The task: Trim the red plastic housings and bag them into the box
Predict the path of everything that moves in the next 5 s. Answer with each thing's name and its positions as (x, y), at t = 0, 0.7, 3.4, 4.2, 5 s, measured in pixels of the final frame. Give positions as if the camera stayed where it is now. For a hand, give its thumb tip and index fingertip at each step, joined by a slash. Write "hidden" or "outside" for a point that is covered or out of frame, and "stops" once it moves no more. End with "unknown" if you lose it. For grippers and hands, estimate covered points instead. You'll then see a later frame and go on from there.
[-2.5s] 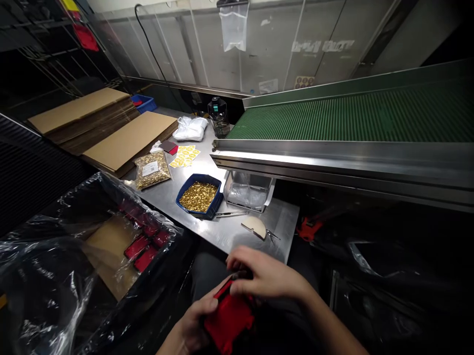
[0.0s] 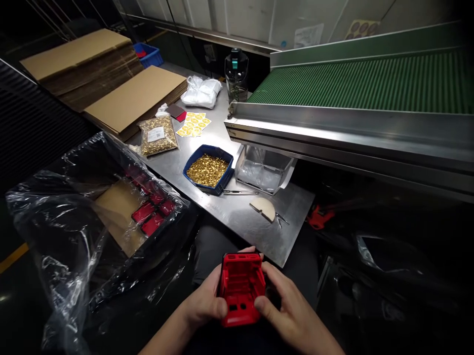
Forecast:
red plastic housing with black trim: (243, 289) (243, 335) (245, 342) (235, 321) (245, 327)
metal nail clipper: (282, 219) (282, 219) (282, 219) (282, 219) (255, 291)
left hand: (226, 310)/(251, 253) outside/(278, 324) outside/(278, 342) (213, 303)/(257, 305) (236, 320)/(266, 304)
right hand: (255, 298)/(249, 261) (265, 292)/(263, 294) (310, 296)/(289, 299) (290, 236)/(288, 229) (269, 317)/(254, 292)

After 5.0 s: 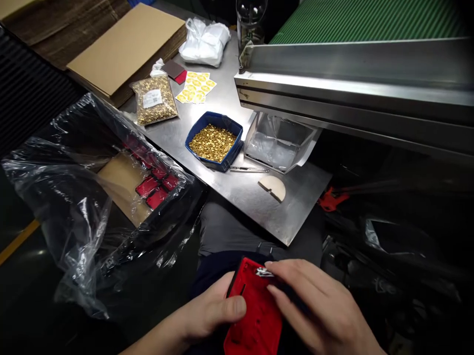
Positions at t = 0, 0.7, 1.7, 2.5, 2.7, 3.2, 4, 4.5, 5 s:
red plastic housing with black trim: (256, 308) (252, 311) (255, 310) (255, 315) (254, 316) (255, 317) (255, 317) (258, 314) (255, 296)
metal nail clipper: (267, 273) (254, 274) (256, 276) (260, 283) (260, 284) (258, 283) (257, 283) (297, 283) hidden
left hand: (247, 304)/(276, 284) (254, 312)/(278, 309) (265, 315)/(271, 324) (260, 325)/(284, 312) (261, 324)/(283, 315) (261, 324)/(281, 324) (264, 326)/(282, 317) (260, 327)/(280, 297) outside/(261, 269)
right hand: (280, 298)/(266, 274) (273, 294)/(262, 271) (285, 303)/(269, 281) (269, 296)/(265, 277) (268, 295)/(264, 277) (270, 297)/(266, 276) (271, 298)/(268, 282) (297, 297)/(293, 280) unknown

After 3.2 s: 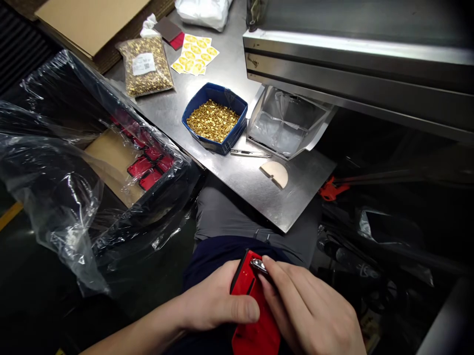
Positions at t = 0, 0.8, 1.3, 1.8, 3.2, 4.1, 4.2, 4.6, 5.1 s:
red plastic housing with black trim: (256, 302) (256, 302) (259, 299) (255, 280) (255, 290) (258, 298) (257, 298) (261, 299) (257, 296)
metal nail clipper: (261, 268) (260, 268) (303, 269) hidden (262, 284) (258, 281) (258, 280) (280, 279) (259, 289)
left hand: (266, 311)/(282, 308) (269, 313)/(282, 301) (265, 314)/(281, 282) outside/(261, 254) outside/(273, 268) outside/(274, 269) outside/(273, 268) outside/(270, 268) outside/(277, 274)
right hand: (271, 281)/(268, 261) (272, 283)/(270, 267) (300, 282)/(296, 265) unknown

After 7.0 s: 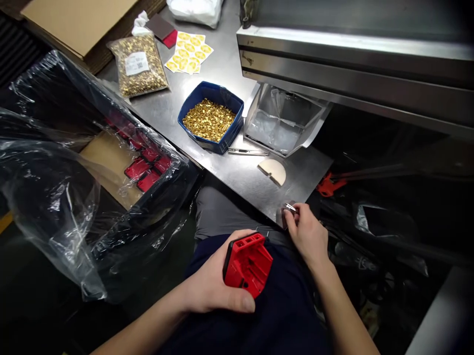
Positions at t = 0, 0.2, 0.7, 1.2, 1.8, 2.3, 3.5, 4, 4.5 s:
red plastic housing with black trim: (249, 265) (251, 267) (240, 273) (243, 280) (246, 289) (240, 243) (231, 245) (231, 249) (231, 249)
metal nail clipper: (290, 209) (293, 208) (279, 204) (274, 200) (274, 200) (274, 200) (287, 232) (286, 235) (287, 238)
left hand: (257, 319)/(256, 236) (258, 322)/(260, 236) (225, 272)/(263, 252) (226, 304)/(265, 259) (242, 302)/(268, 284) (245, 274)/(239, 213) (206, 250)/(225, 207) (208, 266)/(225, 205) (207, 269)/(226, 202)
right hand: (289, 213)/(294, 209) (288, 213)/(295, 209) (277, 207)/(281, 204) (272, 208)/(267, 208) (258, 263)/(247, 246) (263, 232)/(258, 234) (290, 241)/(289, 227) (290, 243)/(287, 232) (295, 248)/(288, 238)

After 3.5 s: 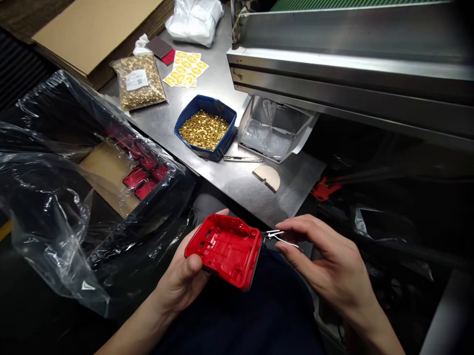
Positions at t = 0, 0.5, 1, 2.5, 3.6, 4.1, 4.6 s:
red plastic housing with black trim: (224, 250) (223, 254) (223, 254) (250, 231) (226, 240) (214, 253) (221, 290)
metal nail clipper: (277, 237) (277, 239) (278, 242) (266, 203) stops
beige half-round pad: (267, 177) (267, 177) (267, 177) (267, 177) (267, 177) (271, 185) (257, 321)
left hand: (197, 255)/(219, 213) (197, 271)/(219, 211) (197, 274)/(220, 208) (241, 261)/(229, 206) (206, 210)/(241, 210) (205, 217)/(236, 223) (221, 234)/(249, 253)
right hand: (282, 246)/(280, 231) (282, 247)/(277, 236) (286, 252)/(278, 242) (264, 240)/(264, 226) (273, 194)/(272, 187) (269, 188)/(271, 190) (259, 318)/(257, 335)

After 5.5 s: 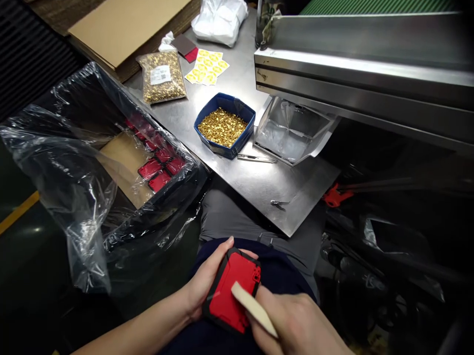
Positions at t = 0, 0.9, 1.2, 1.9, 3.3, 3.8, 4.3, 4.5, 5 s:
red plastic housing with black trim: (233, 290) (232, 289) (234, 289) (231, 286) hidden hidden (205, 242) (203, 247) (199, 249)
beige half-round pad: (254, 309) (264, 310) (262, 317) (256, 290) (274, 176) stops
orange air blow gun: (337, 195) (337, 195) (337, 195) (337, 195) (337, 195) (333, 196) (317, 260) (263, 265) (250, 276)
right hand: (263, 317)/(263, 328) (262, 311)/(265, 320) (261, 319)/(268, 329) (256, 310)/(257, 313) (276, 177)/(280, 182) (341, 203)/(340, 189) (331, 265)/(315, 265) (282, 275)/(281, 277) (264, 284)/(268, 286)

